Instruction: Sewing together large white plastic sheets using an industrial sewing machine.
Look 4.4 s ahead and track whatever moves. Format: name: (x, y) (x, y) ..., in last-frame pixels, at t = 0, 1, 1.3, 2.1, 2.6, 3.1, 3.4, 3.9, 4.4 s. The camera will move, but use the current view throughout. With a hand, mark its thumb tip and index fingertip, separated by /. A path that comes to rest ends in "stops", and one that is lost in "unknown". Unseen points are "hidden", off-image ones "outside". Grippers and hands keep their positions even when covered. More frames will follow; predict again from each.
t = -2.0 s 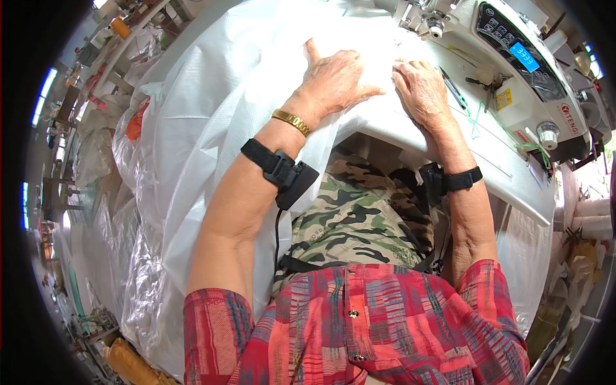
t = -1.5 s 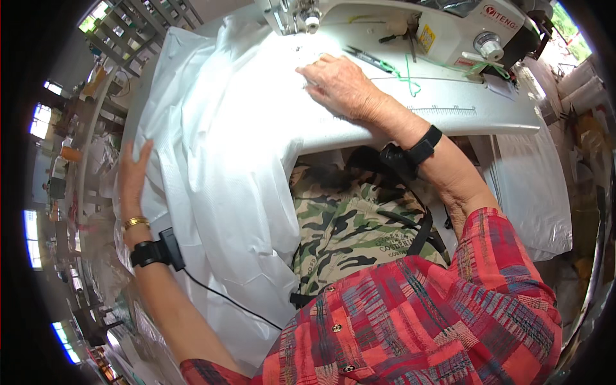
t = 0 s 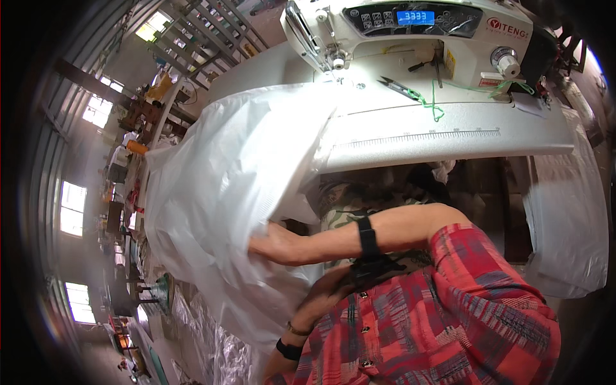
large white plastic sheets: (236, 183) (166, 218) (168, 218) (180, 216) (235, 225) (267, 196) (263, 204) (267, 201) (272, 214)
left hand: (353, 286)/(352, 267) (250, 324)/(237, 322) (219, 319)/(202, 318) (127, 271)/(105, 271) (134, 262)/(120, 249) (280, 217)/(276, 205) (341, 234)/(338, 213) (331, 219)/(335, 215) (317, 222)/(309, 213)
right hand: (239, 242)/(235, 234) (280, 219)/(279, 209) (261, 206)/(258, 201) (276, 221)/(269, 221) (308, 245)/(301, 244) (353, 115)/(359, 120) (348, 89)/(351, 87) (352, 83)/(354, 78) (358, 114)/(368, 114)

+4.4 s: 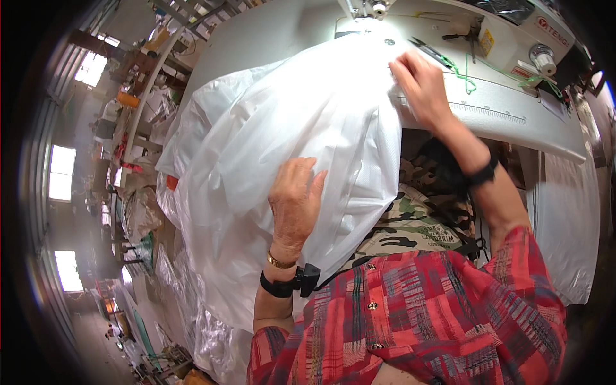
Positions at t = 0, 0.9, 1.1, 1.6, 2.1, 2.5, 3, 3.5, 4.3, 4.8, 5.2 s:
large white plastic sheets: (279, 164) (274, 183) (276, 182) (273, 182) (273, 180) (266, 186) (285, 176) (288, 156) (289, 161) (283, 170) (276, 174)
left hand: (330, 178)/(322, 167) (333, 210)/(325, 195) (331, 208)/(326, 194) (334, 179)/(328, 172) (317, 195)/(316, 187) (353, 207)/(357, 206) (358, 204)/(365, 203) (331, 176)/(332, 181) (382, 183)/(379, 190) (385, 181)/(380, 188) (383, 189)/(380, 192)
right hand: (391, 67)/(400, 71) (415, 151)/(430, 149) (373, 174)/(387, 164) (395, 195)/(392, 206) (405, 198)/(406, 205) (389, 201)/(393, 212) (362, 222)/(366, 215) (365, 161)/(361, 135) (424, 149)/(410, 150) (402, 187)/(408, 192) (391, 208)/(405, 204)

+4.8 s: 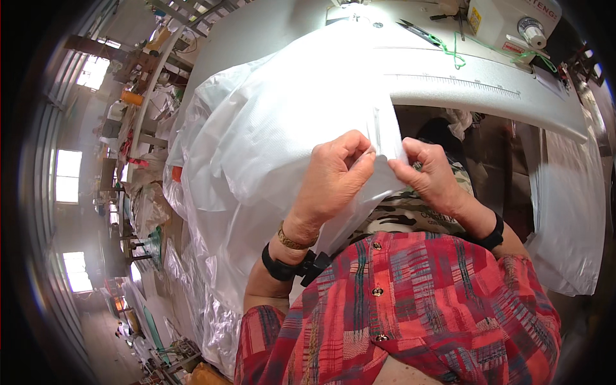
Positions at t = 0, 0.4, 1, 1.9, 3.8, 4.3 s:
large white plastic sheets: (274, 149) (268, 154) (259, 136) (268, 117) (265, 128) (266, 129)
left hand: (373, 154)/(369, 161) (373, 164)/(371, 168) (318, 148)/(312, 156) (351, 147)/(347, 152) (353, 44)/(359, 41) (355, 45)/(358, 42)
right hand: (393, 162)/(400, 167) (382, 182)/(396, 178) (352, 127)/(348, 118) (363, 93)/(356, 85) (366, 37)/(367, 26) (359, 29)/(355, 29)

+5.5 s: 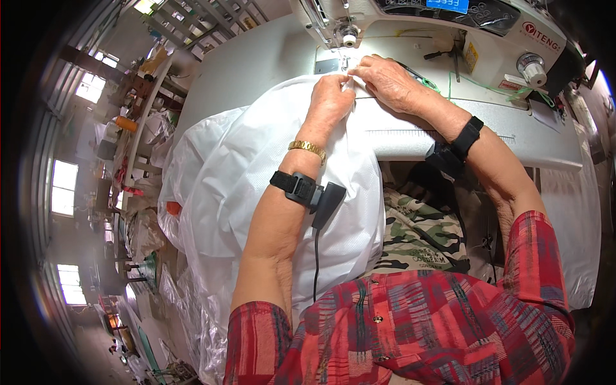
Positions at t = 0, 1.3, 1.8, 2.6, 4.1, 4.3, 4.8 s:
large white plastic sheets: (260, 188) (280, 160) (271, 172) (276, 220) (248, 242) (250, 232) (252, 254)
left hand: (348, 92)/(347, 78) (343, 83)/(342, 80) (341, 134)/(336, 114) (337, 238)/(324, 232) (294, 247)/(289, 246) (295, 244)/(290, 243) (317, 257)/(310, 251)
right hand: (364, 81)/(355, 74) (363, 72)/(360, 66) (374, 192)/(367, 166) (417, 247)/(414, 241) (343, 279)/(339, 266) (347, 260)/(338, 235) (359, 327)/(365, 317)

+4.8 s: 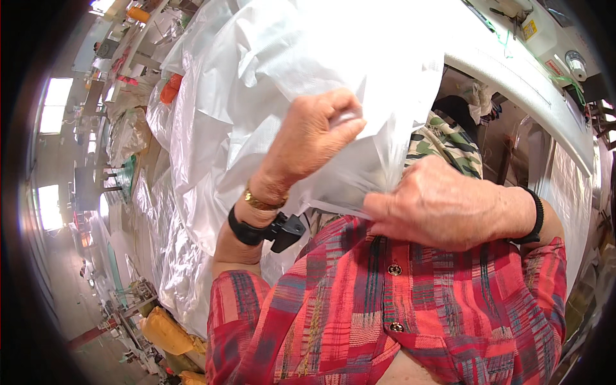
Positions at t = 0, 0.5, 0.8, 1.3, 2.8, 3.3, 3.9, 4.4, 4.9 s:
large white plastic sheets: (279, 96) (292, 101) (292, 92) (305, 78) (300, 73) (286, 94) (291, 56) (289, 22) (283, 59)
left hand: (357, 121)/(349, 115) (374, 121)/(365, 120) (380, 132)/(377, 136) (370, 119)/(373, 131) (361, 96)/(359, 104) (392, 127)/(390, 129) (362, 117)/(341, 130) (345, 100)/(340, 98) (388, 137)/(378, 137)
right hand: (392, 222)/(401, 209) (399, 212)/(407, 196) (383, 215)/(389, 205) (358, 221)/(359, 209) (392, 135)/(382, 136) (393, 165)/(404, 172) (376, 151)/(382, 137) (294, 77)/(287, 66) (413, 6)/(414, 10)

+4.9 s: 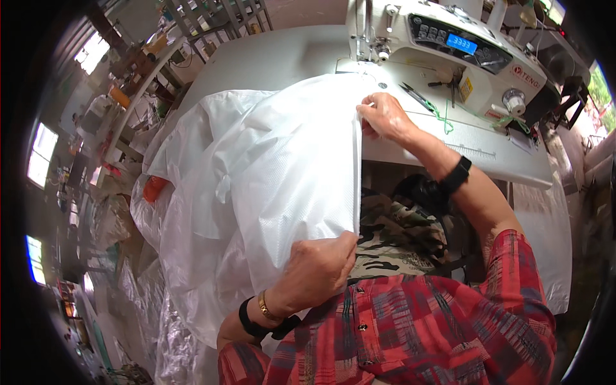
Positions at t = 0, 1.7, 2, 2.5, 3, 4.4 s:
large white plastic sheets: (260, 188) (267, 214) (265, 202) (268, 188) (261, 192) (263, 202)
left hand: (354, 250)/(346, 252) (389, 251)/(380, 247) (386, 249)/(381, 245) (366, 221)/(363, 217) (380, 219)/(375, 216) (351, 230)/(345, 214)
right hand: (362, 109)/(364, 111) (376, 106)/(379, 104) (377, 115)/(379, 112) (370, 104)/(368, 104) (373, 112)/(371, 112) (390, 170)/(389, 173)

